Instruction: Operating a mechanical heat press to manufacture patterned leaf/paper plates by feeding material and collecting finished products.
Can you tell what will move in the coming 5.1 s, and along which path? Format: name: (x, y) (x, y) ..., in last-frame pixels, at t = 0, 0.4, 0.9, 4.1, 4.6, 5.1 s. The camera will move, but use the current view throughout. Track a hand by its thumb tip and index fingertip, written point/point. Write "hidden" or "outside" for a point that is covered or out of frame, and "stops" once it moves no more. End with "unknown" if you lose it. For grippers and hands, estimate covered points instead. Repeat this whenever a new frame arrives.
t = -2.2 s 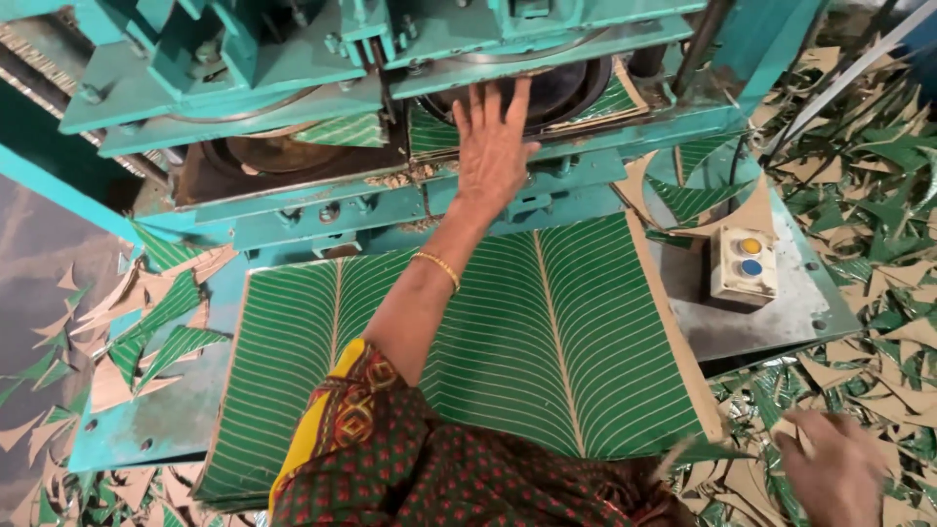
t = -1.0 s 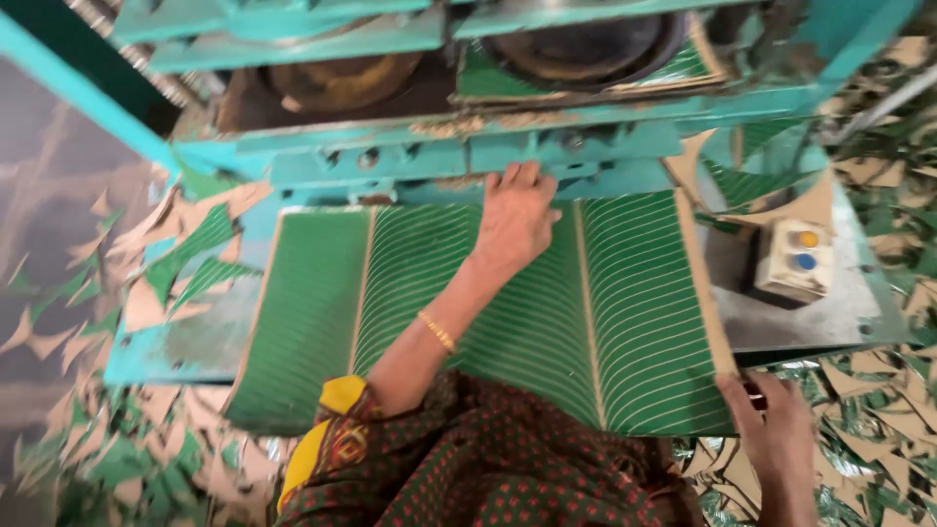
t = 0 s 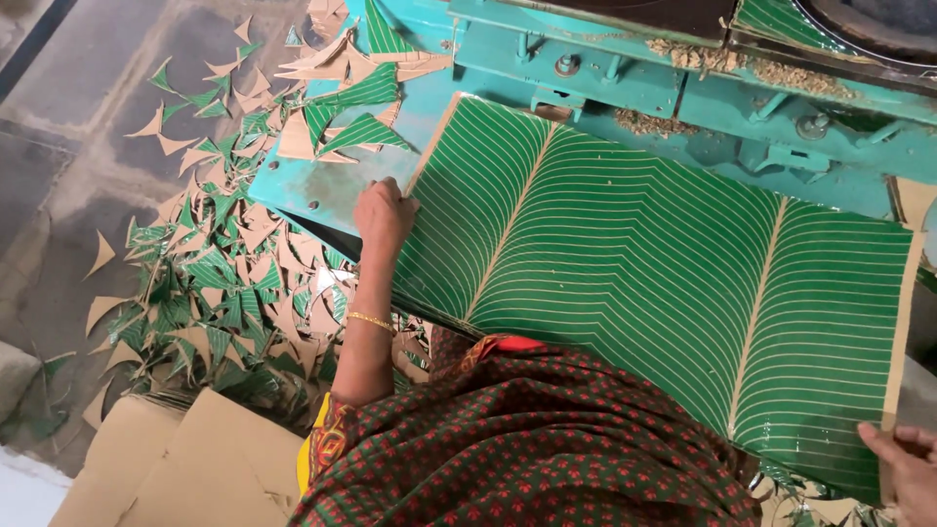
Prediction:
green leaf-patterned sheet: (637, 278) (671, 293) (654, 284) (657, 282) (685, 283) (677, 260)
left hand: (416, 203)/(397, 200) (420, 207)/(400, 205) (429, 201)/(402, 194) (377, 228)/(385, 226) (409, 253)/(403, 241) (447, 214)/(423, 206)
right hand: (867, 432)/(889, 441) (909, 445)/(909, 453) (902, 430)/(909, 434) unknown

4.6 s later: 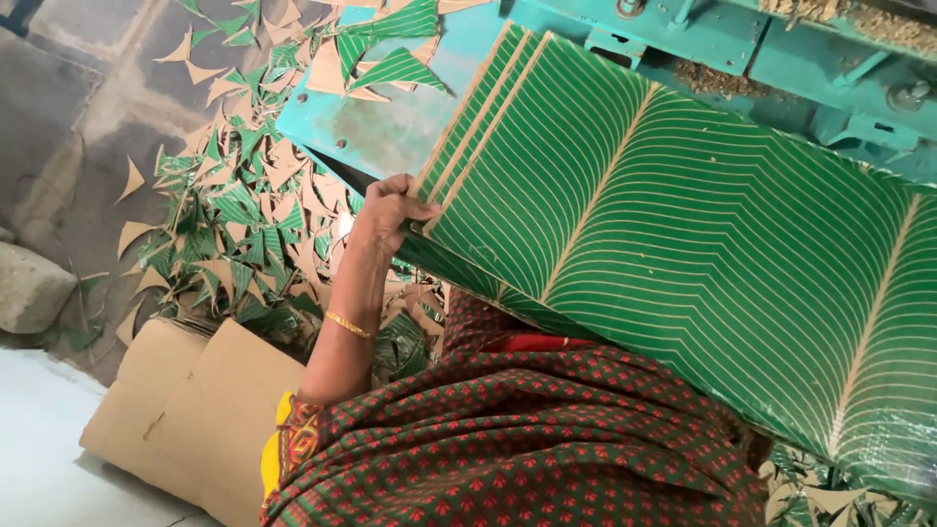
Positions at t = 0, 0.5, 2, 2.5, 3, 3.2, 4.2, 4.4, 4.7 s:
green leaf-patterned sheet: (732, 256) (729, 229) hidden outside outside outside outside stops
left hand: (432, 205)/(427, 191) (474, 164)/(450, 154) unknown

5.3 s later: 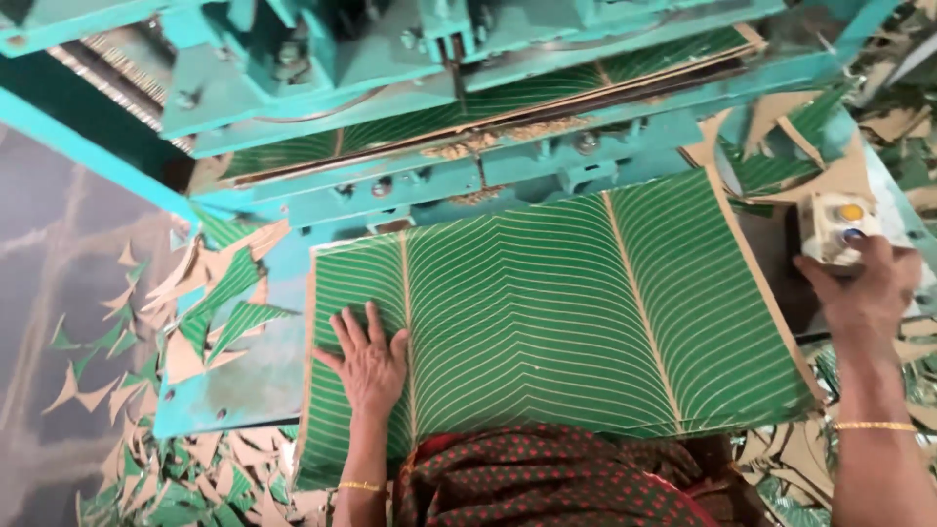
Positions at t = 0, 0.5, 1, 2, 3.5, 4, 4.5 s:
green leaf-patterned sheet: (524, 322) (524, 322) (539, 311) (548, 266) (566, 249) (557, 242) (544, 227)
brown triangular offcut: hidden hidden hidden hidden hidden (500, 45) (355, 404)
left hand: (402, 328)/(365, 301) (403, 322)/(367, 295) (433, 326)/(390, 293) (278, 326)/(272, 317) outside outside (122, 127)/(94, 82)
right hand: (803, 268)/(850, 253) (812, 266)/(864, 256) (801, 306)/(807, 321) (844, 264)/(849, 257) (753, 316)/(756, 297) (802, 248)/(807, 222) (798, 307)/(806, 280)

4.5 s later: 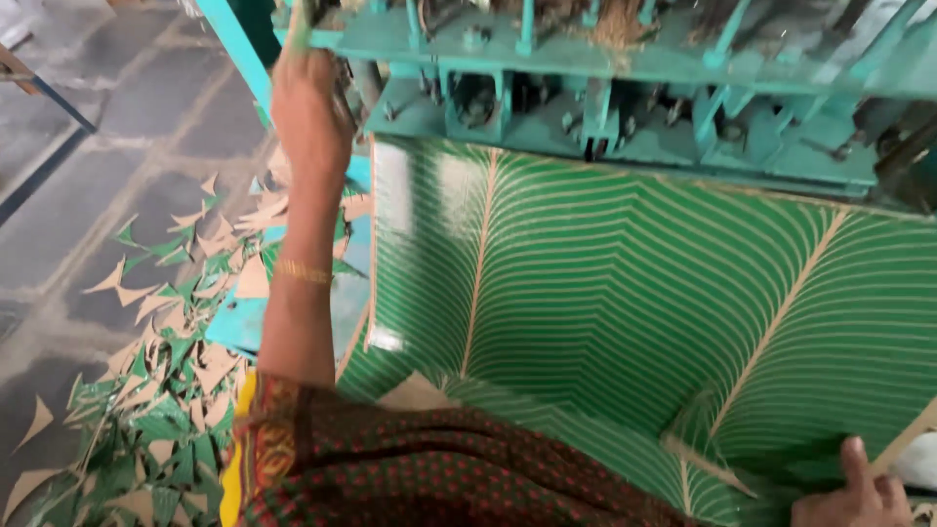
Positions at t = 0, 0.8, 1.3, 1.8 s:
green leaf-patterned sheet: (608, 307) (608, 247) (631, 97) outside
left hand: (328, 103)/(329, 66) (352, 310)/(343, 295) (216, 166)/(208, 136) outside
right hand: (832, 482)/(849, 458) (858, 441)/(868, 449) unknown

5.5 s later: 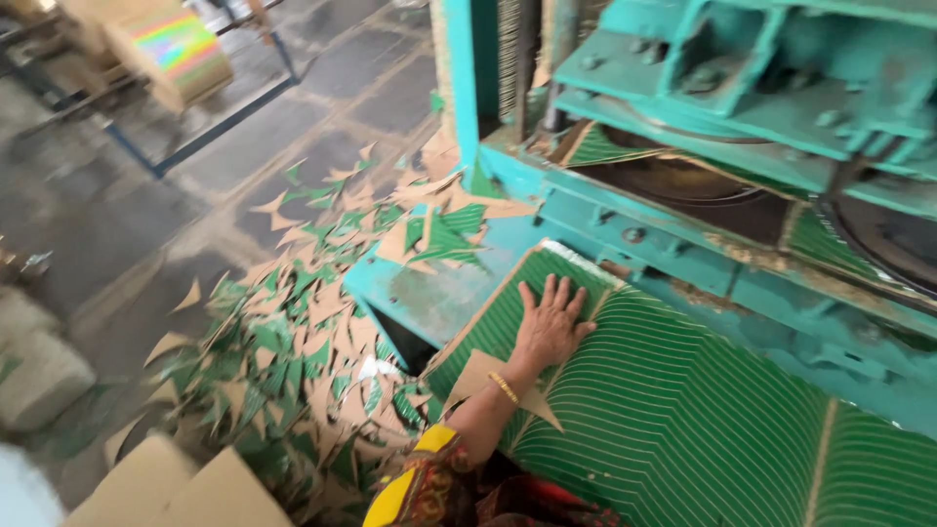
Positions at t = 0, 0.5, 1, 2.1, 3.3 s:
bundle of brown-backed green sheets: (212, 498) (212, 498) (212, 498) outside outside
left hand: (595, 324)/(582, 287) (457, 298)/(453, 296) (404, 521)/(402, 519) (296, 521)/(315, 507) (281, 484)/(286, 478)

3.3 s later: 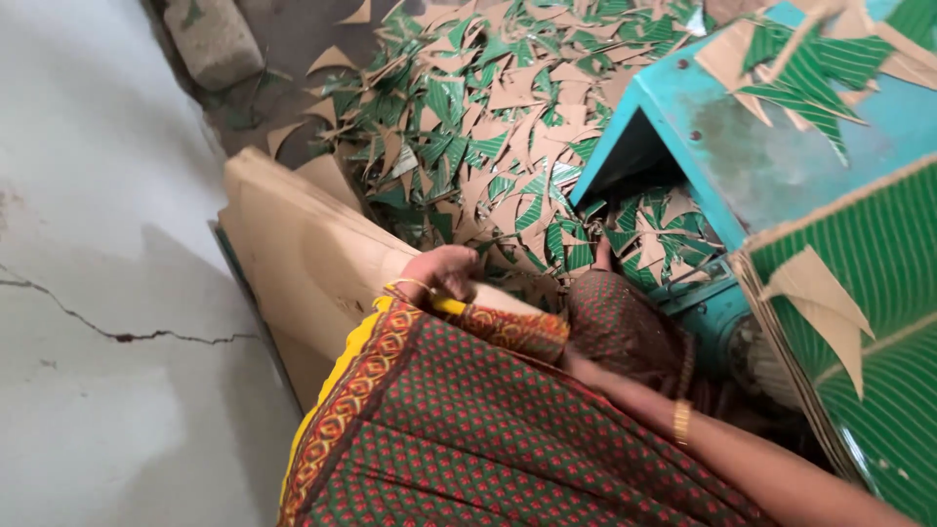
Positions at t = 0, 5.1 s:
bundle of brown-backed green sheets: (359, 278) outside
right hand: (535, 336)/(520, 327) (919, 285)/(909, 293)

